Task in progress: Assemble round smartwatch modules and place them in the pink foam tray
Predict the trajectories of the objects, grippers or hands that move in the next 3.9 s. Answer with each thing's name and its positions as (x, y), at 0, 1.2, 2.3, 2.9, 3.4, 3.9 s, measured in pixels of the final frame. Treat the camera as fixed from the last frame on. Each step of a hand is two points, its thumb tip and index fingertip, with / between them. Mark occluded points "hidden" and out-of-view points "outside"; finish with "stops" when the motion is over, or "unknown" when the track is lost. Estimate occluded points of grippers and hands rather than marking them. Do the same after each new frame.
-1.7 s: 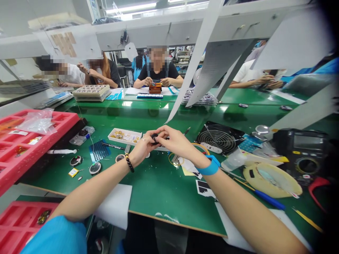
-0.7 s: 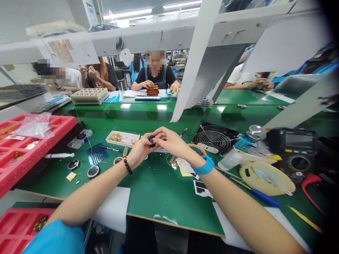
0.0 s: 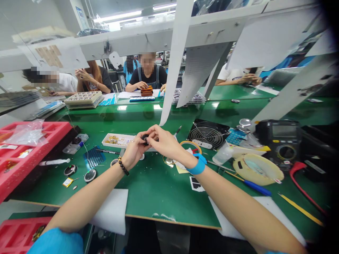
round smartwatch module with gold rim: (146, 139) (145, 140) (145, 137) (145, 137) (157, 144) (151, 147)
left hand: (146, 141)/(150, 133) (146, 142)/(149, 134) (146, 138)/(148, 131) (147, 137)/(147, 133) (186, 132)/(177, 122) (161, 133)/(164, 140)
right hand: (150, 138)/(147, 134) (147, 138)/(147, 135) (150, 131)/(151, 128) (152, 129)/(152, 123) (150, 154)/(147, 142) (156, 156)/(150, 142)

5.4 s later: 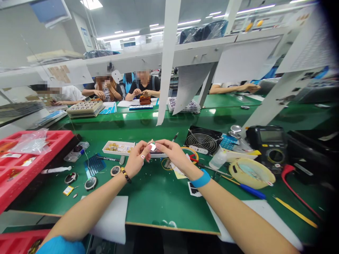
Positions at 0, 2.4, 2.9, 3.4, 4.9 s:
right hand: (156, 144)/(152, 145) (151, 142)/(145, 149) (153, 144)/(142, 146) (157, 145)/(145, 147) (159, 143)/(147, 148)

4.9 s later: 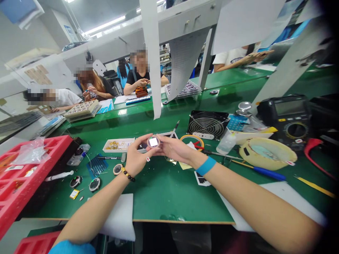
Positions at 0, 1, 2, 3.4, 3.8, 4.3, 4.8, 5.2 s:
left hand: (158, 149)/(152, 135) (155, 147)/(152, 135) (156, 147)/(151, 135) (155, 148)/(153, 136) (156, 147)/(150, 134) (155, 147)/(151, 135) (155, 145)/(151, 142) (154, 145)/(151, 143)
right hand: (157, 135)/(146, 142) (151, 143)/(145, 141) (152, 139)/(146, 141) (149, 142)/(146, 141) (152, 140)/(147, 142) (153, 139)/(152, 141) (155, 142)/(156, 140) (154, 142)/(155, 141)

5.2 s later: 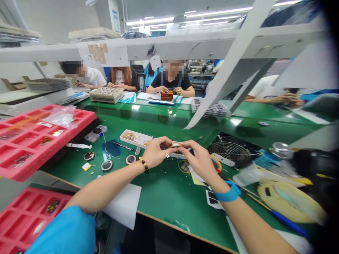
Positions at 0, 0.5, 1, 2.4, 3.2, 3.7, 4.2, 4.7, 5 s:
round smartwatch module with gold rim: (175, 145) (177, 146) hidden hidden hidden hidden (177, 157) (177, 151) (178, 153)
left hand: (179, 150)/(174, 147) (174, 147)/(176, 147) (177, 155)/(179, 154) (176, 166)/(181, 163) (176, 167)/(180, 167) (175, 165)/(180, 165) (179, 162)/(178, 158) (182, 155)/(178, 151) (185, 158)/(179, 146)
right hand: (179, 147)/(177, 146) (179, 150)/(178, 146) (182, 149)/(180, 138) (146, 138)/(147, 138) (149, 141)/(151, 141) (146, 138)/(147, 138) (187, 149)/(188, 147) (184, 152)/(179, 148) (185, 149)/(179, 148)

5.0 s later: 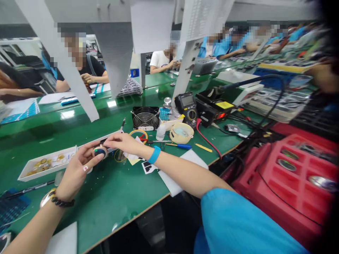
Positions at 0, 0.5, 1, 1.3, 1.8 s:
round smartwatch module with gold rim: (100, 152) (100, 153) (104, 157) (104, 159) (99, 154)
left hand: (104, 155)/(100, 143) (106, 155)/(103, 151) (108, 162)/(104, 156) (108, 162)/(106, 157) (102, 155)/(103, 152)
right hand: (103, 144)/(103, 145) (104, 148)/(103, 148) (106, 150)/(103, 152) (107, 157)/(106, 157) (108, 152)/(109, 151)

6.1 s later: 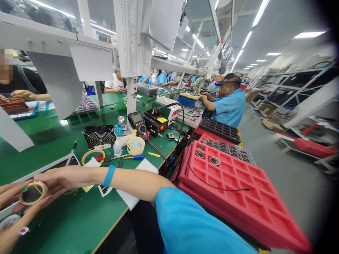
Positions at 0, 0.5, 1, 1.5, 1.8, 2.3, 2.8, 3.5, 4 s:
round smartwatch module with gold rim: (33, 193) (31, 194) (32, 196) (31, 192) (24, 191) (29, 189) (32, 188) (31, 188) (28, 189)
right hand: (22, 174)/(12, 193) (24, 175)/(19, 190) unknown

